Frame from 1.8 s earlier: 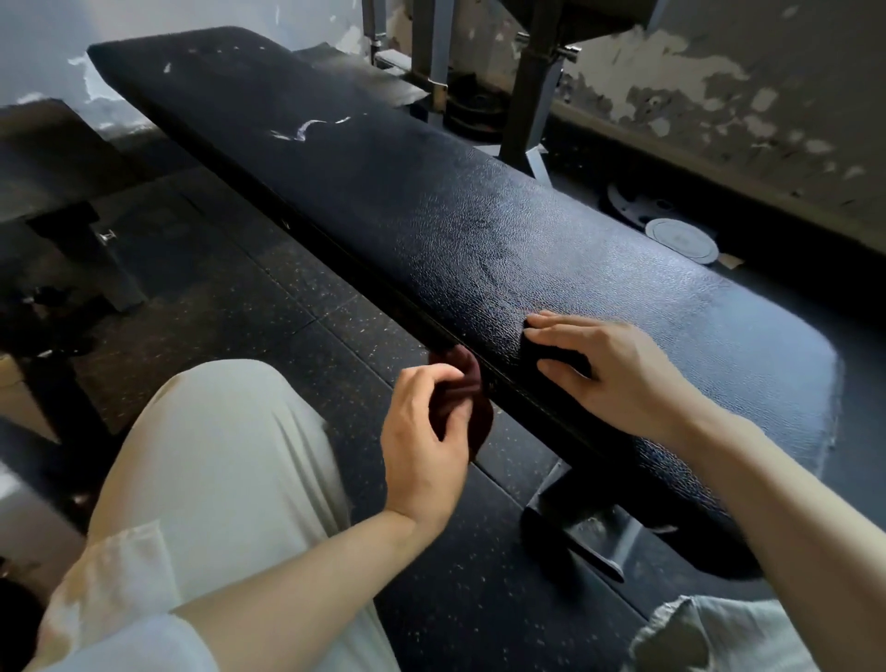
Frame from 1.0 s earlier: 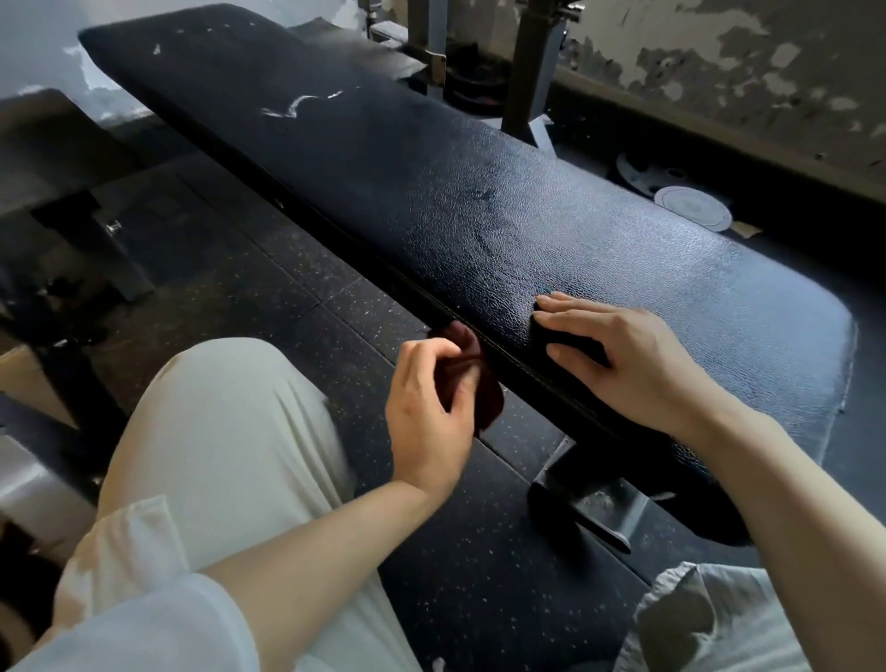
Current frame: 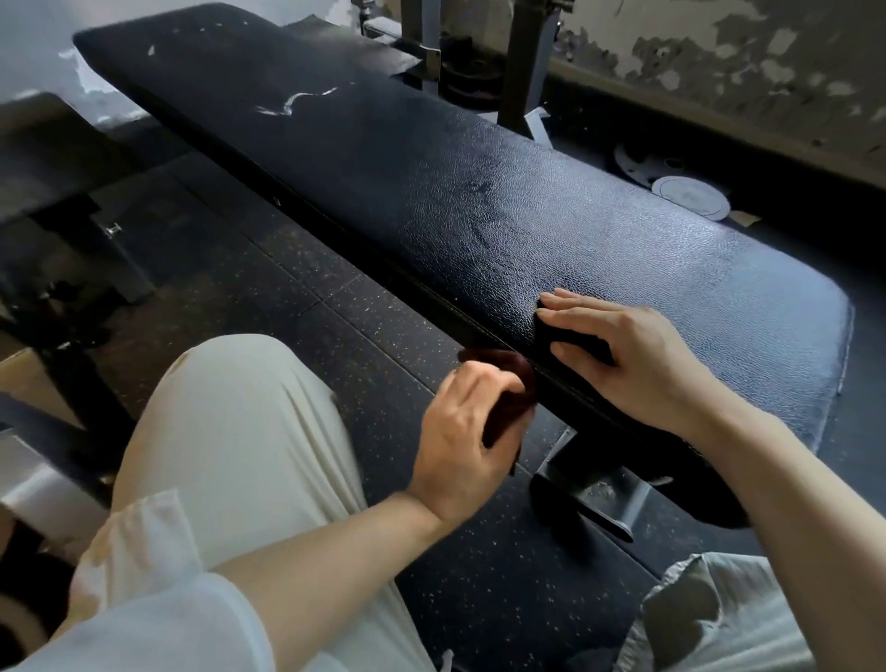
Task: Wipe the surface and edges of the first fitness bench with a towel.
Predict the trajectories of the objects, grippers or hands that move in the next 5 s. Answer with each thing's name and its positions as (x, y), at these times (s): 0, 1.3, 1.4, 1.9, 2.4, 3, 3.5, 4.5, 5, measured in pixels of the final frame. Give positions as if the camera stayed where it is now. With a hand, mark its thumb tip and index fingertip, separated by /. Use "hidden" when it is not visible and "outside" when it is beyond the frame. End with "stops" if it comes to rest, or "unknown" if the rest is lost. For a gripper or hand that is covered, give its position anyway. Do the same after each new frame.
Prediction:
dark red towel: (504, 388) (464, 358) (445, 344) (467, 364) (602, 497) (669, 513) (625, 475) (686, 510) (569, 446)
left hand: (525, 403)/(515, 383) (476, 370)/(445, 333) (459, 348)/(426, 312) (485, 376)/(467, 345) (609, 496)/(605, 462) (686, 517)/(661, 485) (645, 473)/(620, 460) (702, 513)/(679, 486) (584, 465)/(553, 420)
right hand: (552, 350)/(534, 316) (554, 352)/(537, 317) (554, 353)/(536, 317) (599, 357)/(582, 335) (665, 370)/(651, 350) (703, 401)/(685, 371) (710, 404)/(692, 373) (714, 414)/(694, 377) (712, 414)/(694, 376)

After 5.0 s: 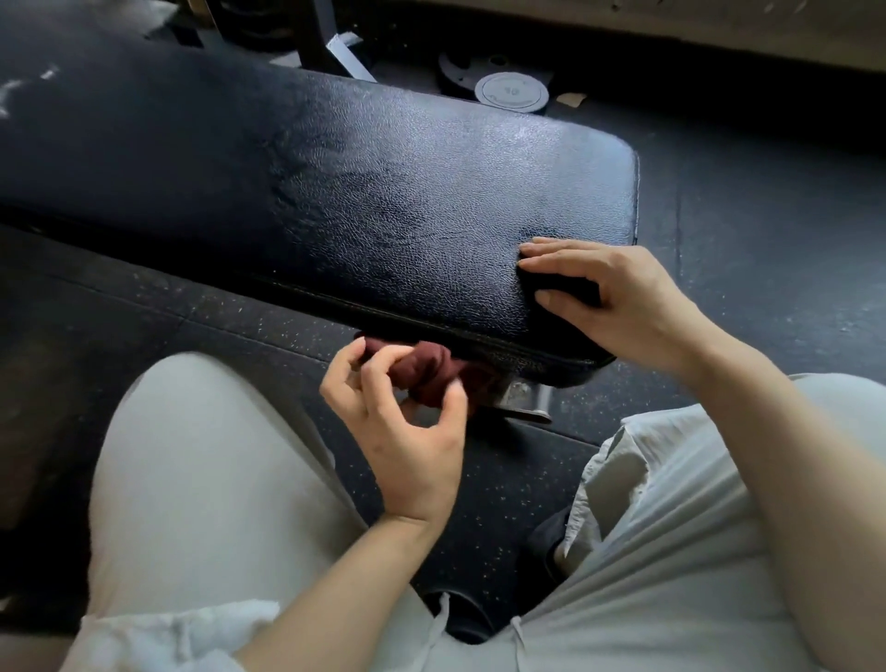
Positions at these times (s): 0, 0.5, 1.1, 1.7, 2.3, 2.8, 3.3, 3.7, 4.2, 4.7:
dark red towel: (429, 371) (462, 377) (563, 402) (491, 428) (499, 352) (556, 370) (543, 334) (657, 368) (653, 331) (622, 371)
left hand: (448, 382)/(407, 354) (485, 373)/(446, 375) (591, 392)/(537, 389) (394, 379)/(417, 335) (360, 360)/(377, 289) (394, 369)/(417, 299) (485, 346)/(518, 297) (562, 320)/(591, 281) (605, 304)/(618, 270) (602, 304)/(621, 274)
right hand: (538, 294)/(518, 266) (539, 295)/(520, 267) (537, 295)/(518, 268) (495, 460)/(456, 416) (488, 389)/(481, 388) (536, 408)/(535, 418) (528, 379)/(520, 385) (651, 401)/(641, 346) (651, 362)/(649, 301) (629, 369)/(617, 342)

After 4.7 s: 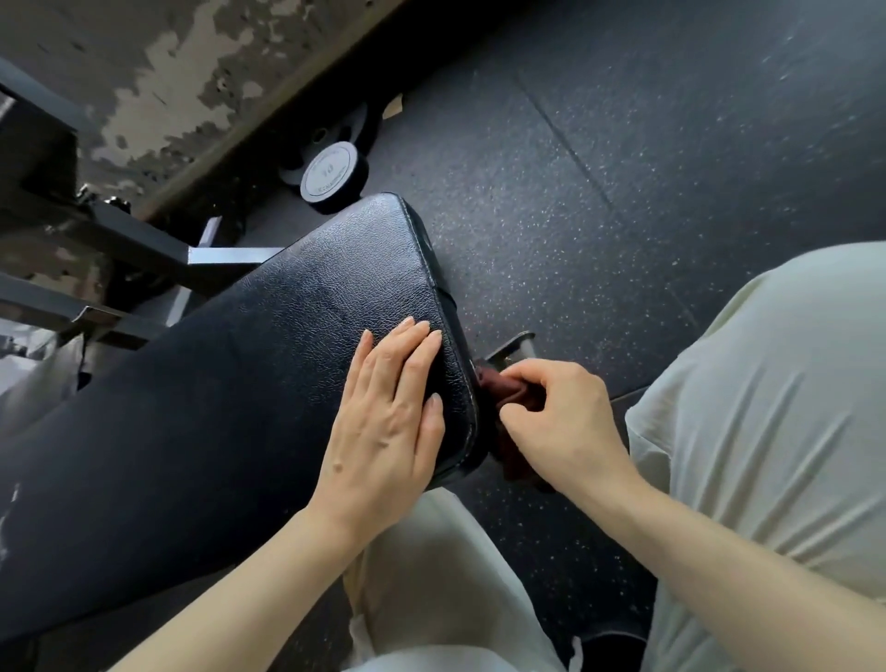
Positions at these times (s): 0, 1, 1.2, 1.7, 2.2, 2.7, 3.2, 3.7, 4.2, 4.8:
dark red towel: (508, 412) (505, 358) (492, 361) (491, 358) (470, 327) (485, 338) (499, 388) (509, 386) (477, 304) (446, 246)
left hand: (430, 388)/(437, 334) (431, 387)/(436, 332) (432, 387)/(435, 331) (432, 386)/(436, 331) (433, 386)/(406, 316) (434, 382)/(412, 317) (436, 381)/(411, 317) (436, 383)/(411, 317) (432, 375)/(418, 320) (377, 260)/(372, 226)
right hand: (514, 404)/(485, 389) (495, 364)/(493, 327) (489, 344)/(464, 311) (481, 358)/(475, 323) (461, 339)/(444, 299) (483, 355)/(463, 310) (501, 419)/(481, 363) (513, 404)/(499, 352) (479, 315)/(463, 268) (447, 258)/(429, 219)

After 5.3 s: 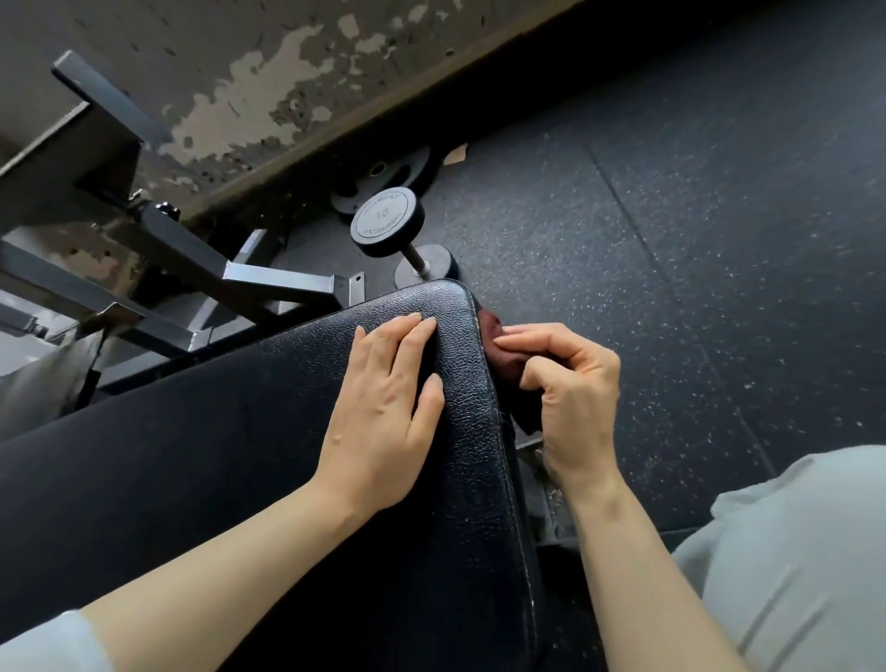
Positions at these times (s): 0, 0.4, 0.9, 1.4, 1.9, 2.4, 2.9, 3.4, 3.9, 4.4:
dark red towel: (508, 363) (543, 329) (527, 386) (523, 383) (525, 371) (506, 328) (432, 475) (419, 561) (334, 534) (278, 458)
left hand: (434, 370)/(433, 319) (436, 371)/(435, 317) (436, 372)/(435, 318) (434, 370)/(433, 318) (435, 372)/(432, 320) (437, 371)/(433, 320) (339, 404)/(344, 363) (303, 596)/(323, 536) (231, 561)/(238, 509) (225, 567)/(229, 518)
right hand: (523, 380)/(495, 341) (513, 330)/(536, 289) (518, 382)/(511, 331) (524, 389)/(503, 352) (525, 370)/(513, 328) (501, 341)/(485, 294) (441, 471)/(391, 439) (390, 621)/(378, 540) (332, 572)/(293, 528) (285, 475)/(248, 436)

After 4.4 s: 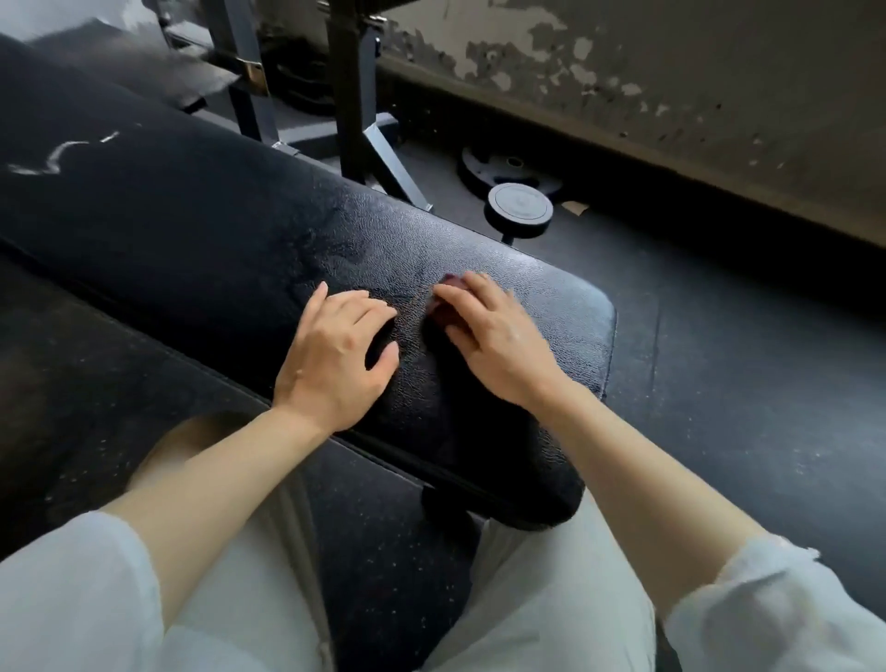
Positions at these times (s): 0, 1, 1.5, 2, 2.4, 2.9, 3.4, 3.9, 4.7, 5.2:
dark red towel: (451, 308) (258, 288) (218, 268) outside (23, 280) (15, 281) (34, 296) outside outside outside
left hand: (393, 341)/(391, 315) (181, 314)/(183, 289) (183, 309)/(175, 281) outside (42, 277)/outside (36, 275)/(0, 266) (62, 297)/(10, 284) outside outside outside
right hand: (450, 321)/(442, 278) (270, 313)/(249, 267) (225, 281)/(206, 231) (7, 337)/outside (91, 233)/(67, 222) (83, 235)/(67, 224) (82, 231)/(59, 221) (48, 219)/(19, 212) outside outside

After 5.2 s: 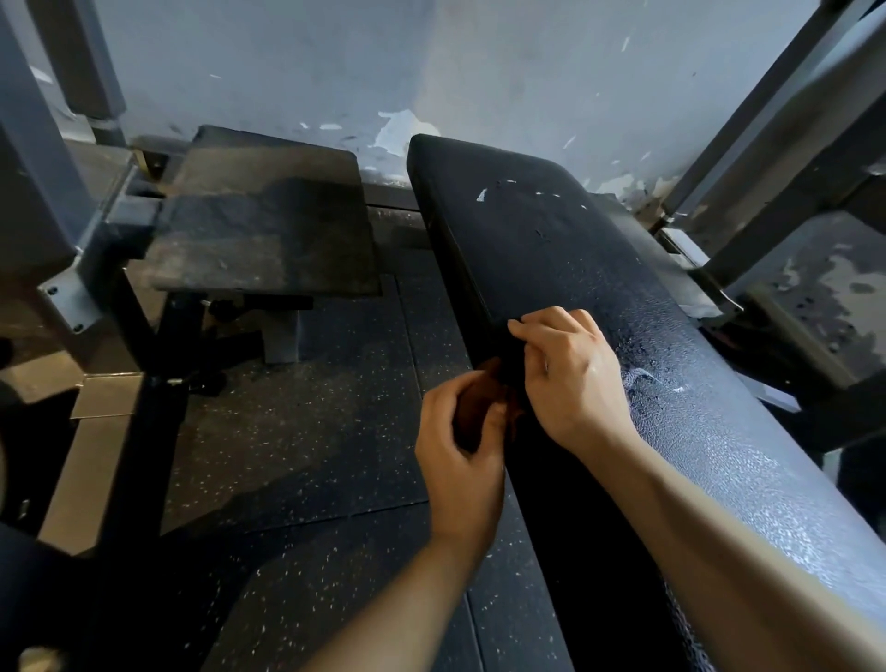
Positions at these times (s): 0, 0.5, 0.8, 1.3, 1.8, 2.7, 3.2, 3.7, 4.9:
dark red towel: (486, 402) (471, 357) (445, 269) (424, 251) (420, 225) (429, 212) (424, 222) (414, 207) (402, 165)
left hand: (502, 407)/(491, 376) (476, 371)/(462, 328) (436, 275)/(432, 245) (416, 244)/(413, 226) (407, 218)/(414, 213) (427, 218)/(431, 210) (425, 231)/(428, 220) (403, 204)/(412, 197) (399, 170)/(406, 142)
right hand: (534, 343)/(509, 327) (521, 306)/(500, 284) (498, 261)/(469, 245) (474, 220)/(463, 227) (470, 223)/(465, 225) (445, 189)/(444, 204) (443, 188)/(440, 195) (445, 189)/(443, 199) (442, 189)/(438, 192)

